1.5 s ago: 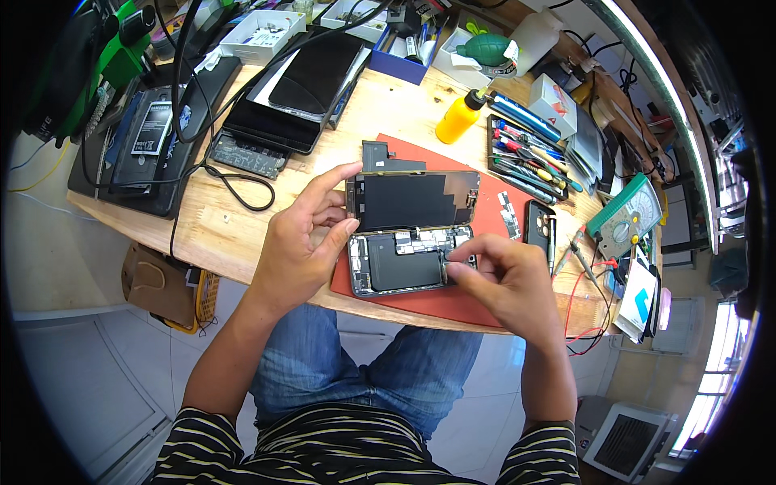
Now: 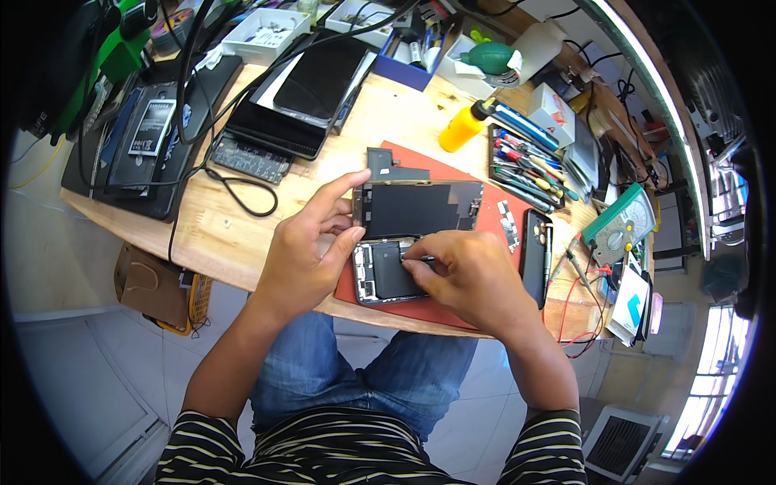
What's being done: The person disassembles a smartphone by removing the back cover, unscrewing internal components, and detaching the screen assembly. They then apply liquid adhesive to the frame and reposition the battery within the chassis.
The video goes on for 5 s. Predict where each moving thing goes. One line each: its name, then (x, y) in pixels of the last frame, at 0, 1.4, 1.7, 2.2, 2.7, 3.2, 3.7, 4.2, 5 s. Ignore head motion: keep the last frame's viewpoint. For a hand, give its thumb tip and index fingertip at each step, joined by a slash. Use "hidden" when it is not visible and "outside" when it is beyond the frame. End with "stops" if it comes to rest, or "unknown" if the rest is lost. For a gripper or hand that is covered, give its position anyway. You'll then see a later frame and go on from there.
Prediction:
yellow needle-tip bottle: (464, 127) (464, 127) (464, 127) (464, 127) (464, 127) (464, 127) (464, 127) (464, 127) (492, 113)
right hand: (411, 266)/(412, 254) (408, 263)/(415, 247) (404, 261)/(415, 252) (399, 260)/(418, 251) (399, 262)/(412, 252) (418, 269)/(420, 259) (410, 268)/(408, 257) (401, 264)/(412, 255) (478, 117)/(496, 110)

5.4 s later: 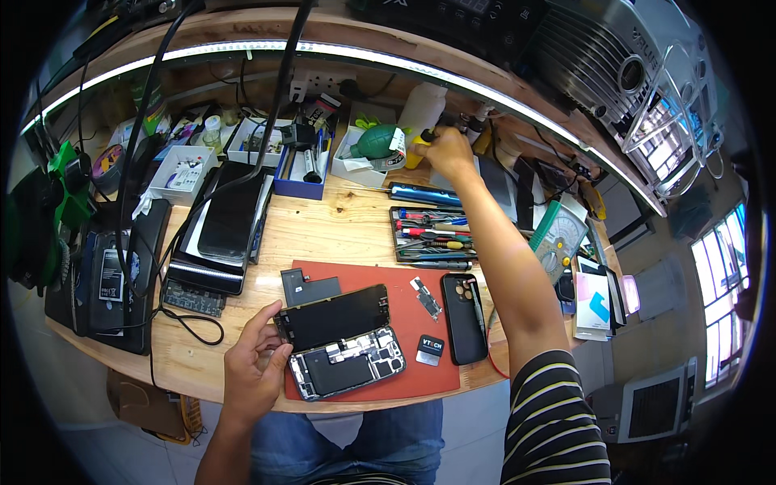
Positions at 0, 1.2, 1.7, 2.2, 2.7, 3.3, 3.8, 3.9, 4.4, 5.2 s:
dark-handled prying blade: hidden hidden (471, 186) (499, 366) (481, 389) (423, 374) (419, 377) (418, 378) (407, 387) (435, 362)
right hand: (412, 150)/(428, 143) (472, 208)/(462, 203) (474, 200)/(471, 186) (523, 372)/(527, 357) (484, 395)/(495, 380) (415, 389)/(426, 370) (411, 391)/(417, 373) (411, 391)/(416, 373) (404, 398)/(407, 381) (446, 373)/(446, 354)

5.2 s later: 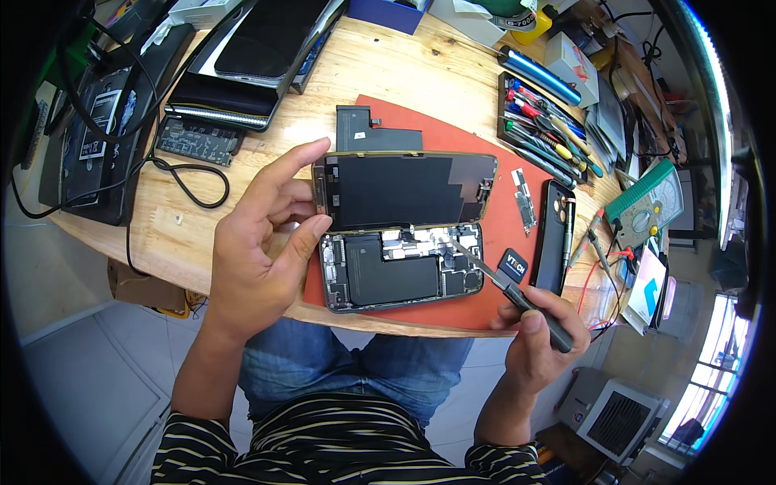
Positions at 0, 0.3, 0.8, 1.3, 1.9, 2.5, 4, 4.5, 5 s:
phone screen assembly: (406, 189) (405, 190) (404, 189) (402, 188) (398, 179) (403, 114) (388, 53) (402, 33) (390, 43)
dark-handled prying blade: (514, 293) (515, 286) (508, 287) (501, 293) (504, 317) (500, 326) (521, 330) (520, 330) (528, 328)
left hand: (326, 222)/(318, 140) (326, 222)/(319, 140) (325, 222)/(319, 141) (324, 220)/(318, 139) (324, 201)/(324, 137) (335, 95)/(328, 55) (383, 53)/(330, 12) (413, 74)/outside (405, 114)/(387, 14)
right hand: (523, 313)/(529, 286) (527, 300)/(529, 276) (510, 301)/(519, 279) (495, 312)/(507, 284) (498, 329)/(511, 307) (504, 338)/(509, 318) (525, 342)/(531, 324) (523, 343)/(529, 323) (533, 343)/(540, 322)

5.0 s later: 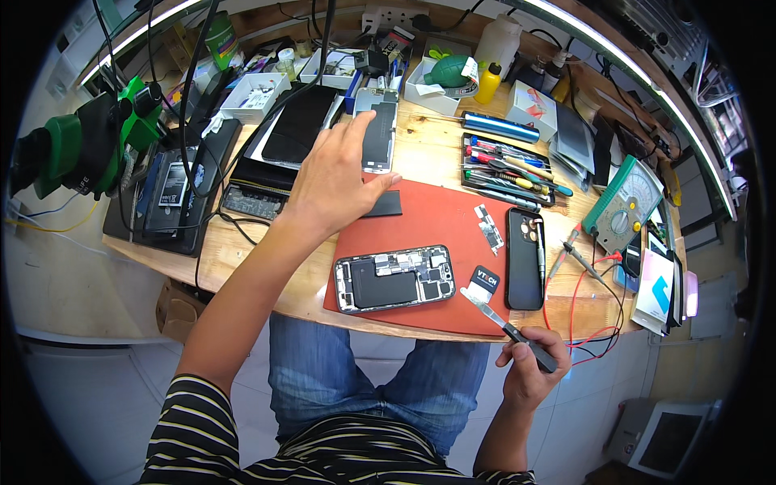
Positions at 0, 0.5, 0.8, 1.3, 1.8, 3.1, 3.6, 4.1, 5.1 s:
dark-handled prying blade: (513, 333) (517, 337) (517, 341) (546, 329) (574, 286) (561, 266) (559, 269) (554, 278) (554, 278)
left hand: (390, 181)/(367, 112) (357, 221)/(360, 145) (372, 218)/(381, 138) (359, 320)/(349, 226) (354, 317)/(356, 222) (356, 268)/(371, 268) (361, 302)/(376, 247) (365, 316)/(366, 221) (370, 321)/(363, 246)
right hand: (517, 344)/(525, 328) (523, 347)/(529, 331) (524, 354)/(531, 338) (555, 343)/(560, 327) (573, 295)/(581, 279) (554, 292)/(562, 276) (553, 291)/(559, 275) (473, 347)/(482, 323) (420, 356)/(432, 307)

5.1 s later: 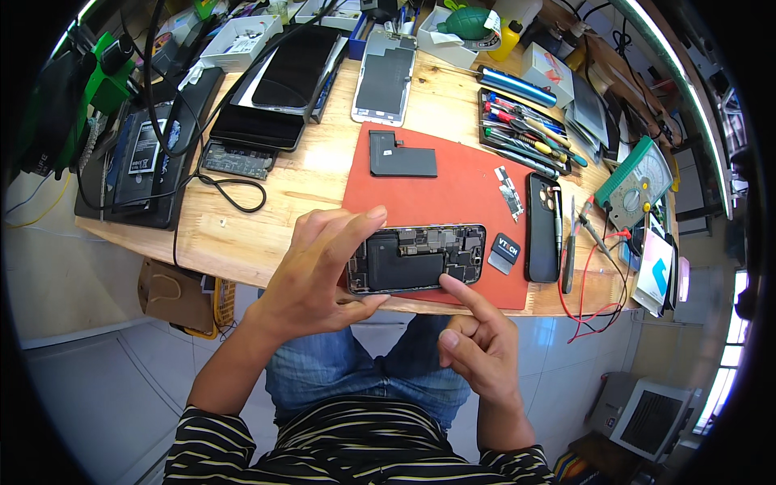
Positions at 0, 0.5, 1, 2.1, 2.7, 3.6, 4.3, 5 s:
open phone chassis: (416, 258) (414, 255) (419, 254) (416, 210) (425, 210) (426, 214) (428, 215) (430, 229)
yellow needle-tip bottle: (506, 41) (506, 41) (506, 41) (546, 59) (468, 339) (470, 337) (470, 338) (499, 312)
left hand: (378, 295)/(380, 210) (377, 293)/(375, 199) (387, 302)/(413, 193) (399, 259)/(357, 161) (396, 260)/(358, 154) (391, 257)/(368, 158) (393, 259)/(371, 157) (407, 270)/(399, 165)
right hand: (438, 334)/(446, 278) (439, 334)/(441, 277) (566, 167)/(561, 156) (547, 57)/(559, 56) (468, 347)/(460, 308) (480, 328)/(452, 312) (480, 321)/(448, 313) (495, 324)/(514, 284)

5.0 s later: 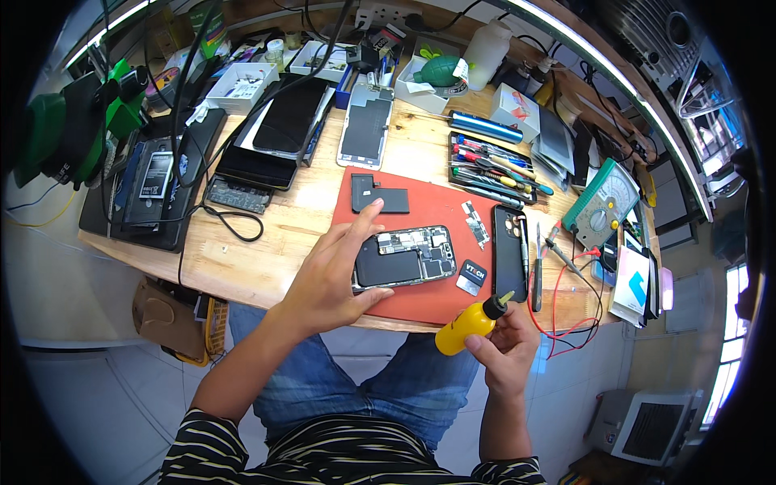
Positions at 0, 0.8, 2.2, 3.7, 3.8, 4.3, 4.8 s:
yellow needle-tip bottle: (468, 327) (429, 139) (444, 159) (451, 162) (453, 165) (462, 249) (459, 251)
left hand: (385, 295)/(376, 203) (371, 294)/(353, 197) (360, 300)/(352, 206) (358, 300)/(346, 197) (359, 299)/(346, 197) stops
right hand: (465, 339)/(482, 303) (419, 139)/(442, 127) (437, 172)/(449, 150) (447, 185)/(455, 152) (452, 192)/(457, 157) (460, 277)/(460, 235) (456, 277)/(452, 244)

